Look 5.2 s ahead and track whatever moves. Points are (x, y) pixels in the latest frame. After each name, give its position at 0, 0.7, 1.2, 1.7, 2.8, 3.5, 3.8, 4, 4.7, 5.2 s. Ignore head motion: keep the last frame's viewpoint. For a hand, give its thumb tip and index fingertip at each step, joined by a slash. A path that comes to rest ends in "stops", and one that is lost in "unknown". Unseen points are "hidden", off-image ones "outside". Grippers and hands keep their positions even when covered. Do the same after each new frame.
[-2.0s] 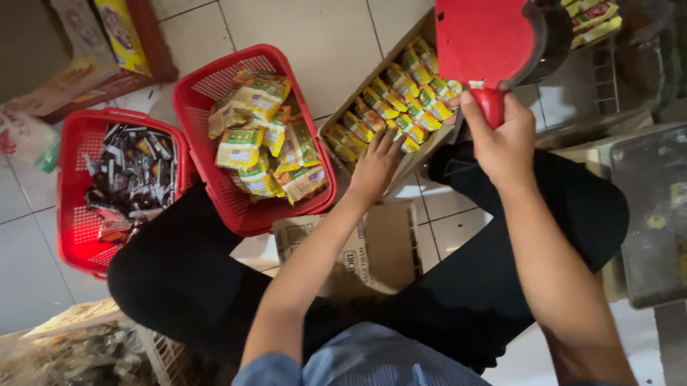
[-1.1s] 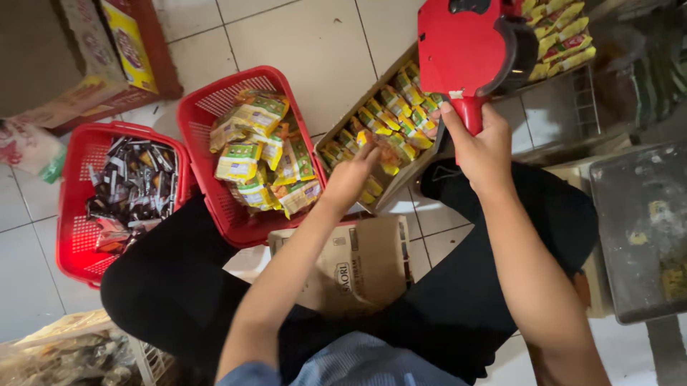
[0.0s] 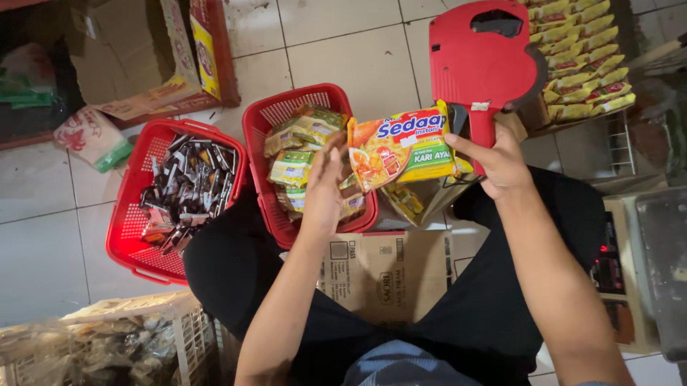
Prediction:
red price label gun: (481, 66) (471, 67) (457, 83) (391, 130) (433, 103) (560, 70) (598, 62) (604, 59) (498, 82) (450, 72)
yellow Mie Sedaap noodle packet: (403, 148) (399, 152) (344, 124) (340, 139) (298, 149) stops
yellow Mie Sedaap noodle packet: hidden hidden hidden hidden hidden hidden (449, 165) (447, 165) (422, 158) (409, 149)
left hand: (339, 153)/(342, 136) (367, 167)/(369, 159) (330, 149)/(322, 141) (334, 153)/(325, 146) (362, 182)/(348, 156) (448, 174)/(460, 156) (458, 170)/(461, 158) (452, 173)/(452, 164) (382, 185)/(394, 181) (363, 171)/(375, 163)
right hand: (451, 141)/(451, 119) (443, 142)/(447, 122) (441, 143)/(438, 144) (394, 184)/(393, 174) (434, 157)/(431, 152) (537, 118)/(535, 118) (568, 111)/(566, 108) (573, 108)/(568, 107) (483, 128)/(482, 131) (443, 135)/(438, 121)

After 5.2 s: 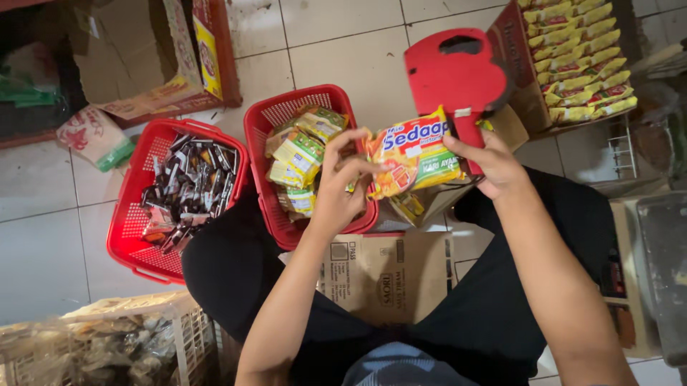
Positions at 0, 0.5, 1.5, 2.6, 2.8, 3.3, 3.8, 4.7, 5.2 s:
red price label gun: (456, 77) (459, 73) (463, 70) (373, 152) (376, 153) (416, 114) (536, 73) (642, 69) (618, 57)
yellow Mie Sedaap noodle packet: (413, 153) (411, 153) (401, 140) (330, 119) (310, 121) (311, 124) (287, 125) stops
left hand: (367, 176)/(380, 168) (354, 145)/(359, 140) (364, 160)/(363, 149) (315, 150)/(308, 138) (292, 152)/(277, 137) (348, 168)/(329, 136) (414, 186)/(413, 156) (466, 174)/(475, 157) (457, 176)/(475, 157)
right hand: (448, 141)/(443, 126) (437, 149)/(439, 122) (435, 143)/(441, 124) (386, 198)/(385, 185) (394, 198)/(398, 182) (420, 169)/(424, 161) (509, 122)/(511, 115) (600, 116)/(596, 112) (575, 109)/(575, 102)

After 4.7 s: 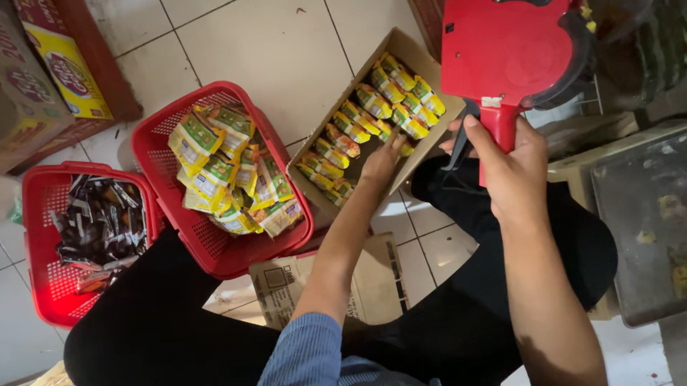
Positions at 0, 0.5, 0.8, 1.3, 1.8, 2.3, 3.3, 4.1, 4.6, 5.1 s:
red price label gun: (507, 51) (468, 46) (385, 66) (284, 101) (293, 89) (289, 91) (225, 201) (269, 154) (364, 95) (490, 68)
yellow Mie Sedaap noodle packet: (397, 140) (373, 145) (331, 168) (310, 158) (309, 152) (303, 156) (245, 150) (229, 192) (262, 219) (262, 219)
left hand: (395, 154)/(402, 134) (364, 179)/(379, 155) (268, 251)/(288, 240) (222, 262)/(202, 254) (200, 216)/(217, 194) (223, 228)/(232, 205) (186, 211)/(182, 202) (181, 241)/(144, 223) (265, 219)/(249, 199) (381, 163)/(397, 138)
right hand: (468, 120)/(467, 112) (433, 120)/(436, 108) (366, 140)/(373, 126) (306, 167)/(305, 153) (297, 176)/(300, 151) (292, 181)/(296, 152) (246, 261)/(243, 250) (287, 215)/(290, 207) (357, 159)/(363, 151) (452, 137)/(457, 122)

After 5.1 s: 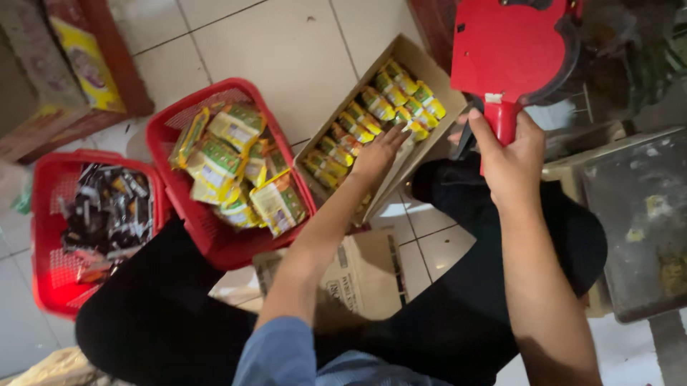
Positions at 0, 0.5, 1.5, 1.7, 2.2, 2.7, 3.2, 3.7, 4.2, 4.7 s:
red price label gun: (510, 48) (528, 36) (319, 86) (310, 83) (311, 75) (308, 81) (249, 166) (263, 181) (307, 127) (475, 44)
yellow Mie Sedaap noodle packet: (409, 123) (401, 126) (266, 176) (288, 175) (289, 162) (240, 146) (234, 153) (202, 147) (236, 165) (257, 169)
left hand: (392, 154)/(409, 130) (401, 139)/(412, 125) (235, 224)/(217, 224) (249, 228)/(247, 216) (234, 180)/(245, 167) (198, 173)/(200, 162) (199, 171)/(199, 161) (160, 182)/(154, 172) (250, 203)/(223, 176) (339, 193)/(339, 165)
right hand: (471, 113)/(476, 101) (489, 105)/(489, 95) (342, 139)/(337, 143) (325, 162)/(322, 144) (302, 162)/(310, 139) (310, 156)/(311, 144) (270, 228)/(267, 214) (291, 232)/(296, 222) (321, 186)/(323, 182) (458, 111)/(457, 102)

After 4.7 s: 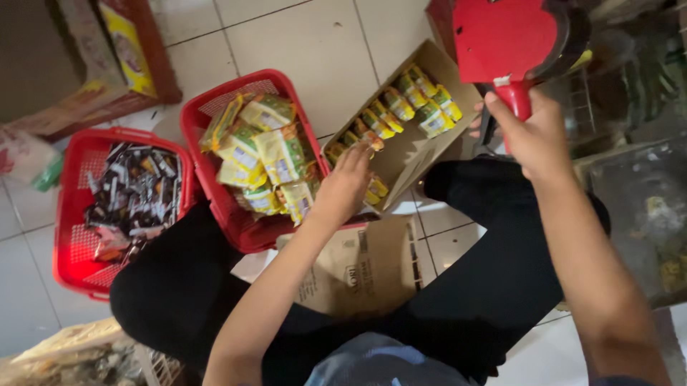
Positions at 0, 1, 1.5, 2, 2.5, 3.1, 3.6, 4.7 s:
red price label gun: (510, 38) (568, 6) (571, 16) (445, 52) (375, 56) (357, 50) (332, 105) (301, 142)
yellow Mie Sedaap noodle packet: (432, 121) (435, 118) (463, 106) (390, 163) (328, 143) (311, 149) (262, 129) (189, 128)
left hand: (366, 179)/(368, 152) (434, 134)/(444, 121) (422, 142)/(445, 120) (340, 197)/(344, 193) (277, 183)/(253, 134) (280, 170)/(283, 158) (239, 154)/(232, 148) (180, 164)/(164, 164)
right hand: (491, 98)/(488, 90) (544, 63)/(536, 64) (540, 67)/(533, 70) (456, 99)/(445, 88) (368, 130)/(364, 115) (343, 139)/(347, 114) (333, 172)/(338, 162) (323, 191)/(334, 173)

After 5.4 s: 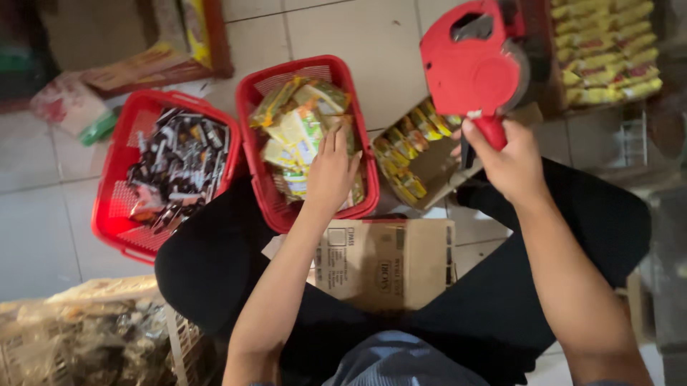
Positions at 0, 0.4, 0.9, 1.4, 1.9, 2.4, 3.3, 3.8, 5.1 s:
red price label gun: (472, 66) (631, 65) outside (681, 59) (684, 59) (642, 59) (477, 43) (450, 54) (393, 110)
yellow Mie Sedaap noodle packet: (491, 119) (491, 119) (491, 119) (490, 117) (485, 123) (479, 126) (399, 124) (378, 132) (332, 106)
left hand: (359, 154)/(342, 122) (449, 169)/(457, 140) (496, 137)/(504, 123) (490, 133)/(504, 115) (480, 140)/(500, 124) (456, 159)/(478, 136) (341, 136)/(332, 101) (336, 122)/(343, 119) (324, 129)/(317, 117)
right hand: (466, 125)/(462, 123) (591, 115)/(581, 115) (659, 115)/(637, 116) (649, 111)/(624, 112) (649, 111)/(626, 112) (595, 105)/(585, 105) (440, 135)/(443, 106) (429, 142)/(434, 115) (396, 172)/(398, 157)

